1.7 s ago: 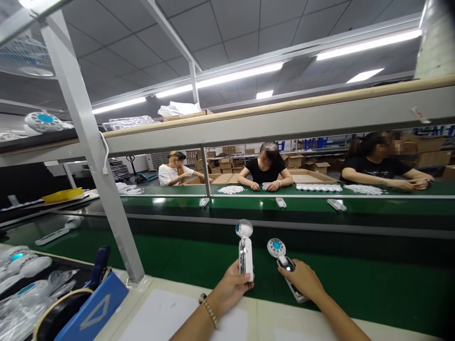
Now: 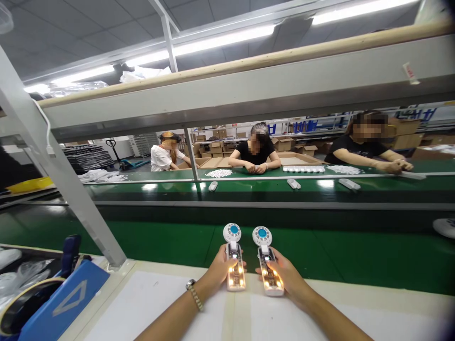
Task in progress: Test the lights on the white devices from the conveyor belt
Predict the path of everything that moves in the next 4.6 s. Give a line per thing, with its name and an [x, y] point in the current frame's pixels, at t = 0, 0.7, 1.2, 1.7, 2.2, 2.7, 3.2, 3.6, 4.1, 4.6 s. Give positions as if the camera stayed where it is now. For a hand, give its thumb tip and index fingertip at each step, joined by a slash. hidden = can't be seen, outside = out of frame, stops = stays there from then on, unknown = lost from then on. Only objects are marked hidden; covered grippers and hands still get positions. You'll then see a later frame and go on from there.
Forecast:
white handheld device with blue round head: [235, 258] [236, 258] [236, 260] [236, 260] [236, 260] [235, 260] [235, 260] [236, 260] [227, 277] [224, 260]
white handheld device with blue round head: [267, 261] [269, 262] [268, 262] [268, 262] [266, 262] [266, 262] [267, 263] [267, 262] [280, 281] [283, 265]
left hand: [240, 259]/[237, 249] [240, 260]/[238, 249] [241, 261]/[238, 250] [242, 261]/[239, 251] [241, 264]/[238, 250] [243, 267]/[238, 251] [243, 267]/[238, 250] [242, 268]/[238, 250] [228, 242]/[239, 261] [222, 237]/[225, 242]
right hand: [265, 258]/[265, 247] [266, 259]/[266, 247] [266, 259]/[265, 247] [265, 260]/[266, 248] [265, 261]/[265, 247] [265, 263]/[266, 246] [266, 264]/[267, 247] [265, 264]/[266, 246] [276, 248]/[265, 261] [280, 242]/[276, 238]

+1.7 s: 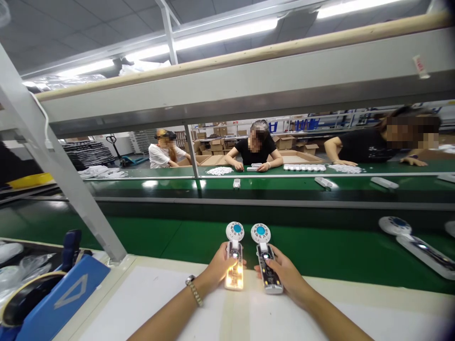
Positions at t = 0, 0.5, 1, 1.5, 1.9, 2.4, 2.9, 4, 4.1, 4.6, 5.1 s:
white handheld device with blue round head: [235, 257] [236, 256] [235, 256] [236, 257] [236, 257] [227, 273] [223, 256] [121, 228] stops
white handheld device with blue round head: [267, 259] [265, 259] [265, 259] [266, 259] [266, 259] [278, 277] [282, 262] [251, 238] stops
white handheld device with blue round head: [416, 246] [416, 246] [416, 246] [416, 246] [416, 246] [416, 246] [416, 246] [284, 235] [276, 244] [250, 274] [249, 279]
left hand: [241, 258]/[238, 248] [240, 261]/[237, 247] [242, 263]/[238, 248] [242, 263]/[237, 247] [241, 264]/[237, 247] [228, 238]/[238, 258] [221, 234]/[224, 239] [231, 253]/[236, 234] [233, 253]/[237, 233] [241, 258]/[246, 241] [239, 257]/[246, 243]
right hand: [264, 256]/[265, 245] [263, 258]/[264, 244] [264, 260]/[265, 243] [265, 261]/[266, 244] [264, 261]/[265, 243] [275, 245]/[264, 258] [279, 239]/[275, 235] [283, 243]/[285, 238] [275, 252]/[273, 245] [257, 280]/[249, 271] [253, 275]/[248, 277]

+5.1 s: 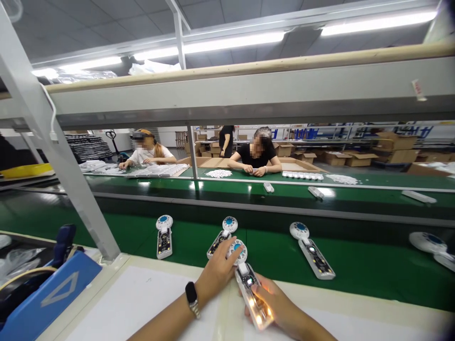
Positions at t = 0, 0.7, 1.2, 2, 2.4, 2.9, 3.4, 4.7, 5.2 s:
white handheld device with blue round head: [250, 283] [251, 284] [252, 286] [253, 285] [254, 285] [275, 245] [224, 234] stops
white handheld device with blue round head: [311, 250] [311, 250] [311, 250] [311, 250] [311, 250] [234, 239] [220, 236] [255, 293] [254, 291]
left hand: [235, 261]/[244, 248] [234, 261]/[243, 248] [235, 264]/[244, 247] [234, 263]/[244, 247] [235, 263]/[244, 247] [234, 259]/[229, 233] [221, 250]/[218, 229] [234, 267]/[246, 250] [233, 265]/[245, 250]
right hand: [250, 281]/[244, 282] [249, 284]/[243, 281] [250, 292]/[243, 284] [250, 293]/[243, 281] [251, 293]/[242, 282] [275, 253]/[275, 240] [276, 254]/[278, 244] [250, 287]/[245, 267] [250, 290]/[243, 268]

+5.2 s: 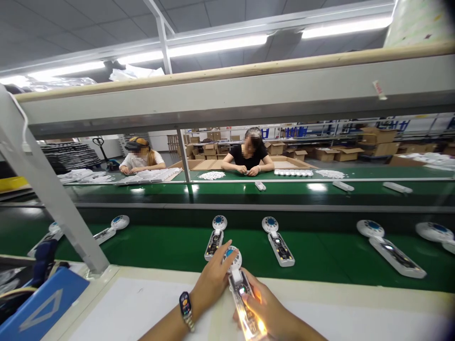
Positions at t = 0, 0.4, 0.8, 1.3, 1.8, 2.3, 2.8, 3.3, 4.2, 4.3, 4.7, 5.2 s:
white handheld device with blue round head: [242, 293] [242, 293] [242, 293] [242, 293] [242, 293] [247, 279] [264, 241] [230, 234] stops
white handheld device with blue round head: [278, 241] [278, 241] [278, 241] [278, 241] [278, 241] [278, 241] [211, 238] [219, 239] [247, 292] stops
left hand: [226, 268]/[238, 252] [225, 269]/[238, 252] [225, 270]/[238, 251] [227, 270]/[238, 251] [227, 269]/[238, 251] [228, 264]/[226, 239] [214, 250]/[210, 237] [213, 245]/[212, 237] [234, 267]/[239, 252] stops
right hand: [243, 291]/[236, 270] [241, 292]/[236, 271] [240, 301]/[235, 272] [241, 301]/[234, 274] [241, 302]/[234, 272] [249, 280]/[245, 259] [267, 250]/[274, 238] [251, 269]/[249, 254] [240, 293]/[235, 271] stops

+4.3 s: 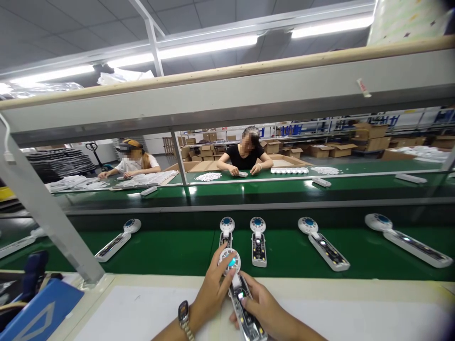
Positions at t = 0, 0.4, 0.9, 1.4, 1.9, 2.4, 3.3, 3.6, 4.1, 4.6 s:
white handheld device with blue round head: [242, 295] [241, 296] [241, 296] [241, 295] [241, 296] [241, 296] [241, 296] [241, 294] [253, 230] [248, 232]
white handheld device with blue round head: [258, 242] [258, 242] [258, 242] [258, 242] [258, 242] [258, 242] [258, 242] [258, 242] [158, 241] [154, 242]
white handheld device with blue round head: [322, 243] [322, 243] [322, 243] [322, 243] [322, 243] [322, 243] [322, 243] [322, 243] [322, 243] [169, 244]
left hand: [232, 269]/[236, 253] [232, 269]/[236, 254] [232, 269]/[237, 253] [232, 268]/[237, 254] [232, 269]/[237, 254] [232, 268]/[237, 254] [232, 269]/[237, 254] [229, 266]/[233, 250] [155, 248]/[151, 249] [159, 249]/[152, 251]
right hand: [239, 295]/[234, 272] [239, 294]/[234, 274] [239, 296]/[234, 274] [239, 294]/[233, 275] [239, 296]/[234, 274] [241, 307]/[233, 275] [240, 307]/[234, 272] [240, 303]/[236, 269] [253, 237]/[256, 226] [196, 250]/[208, 238]

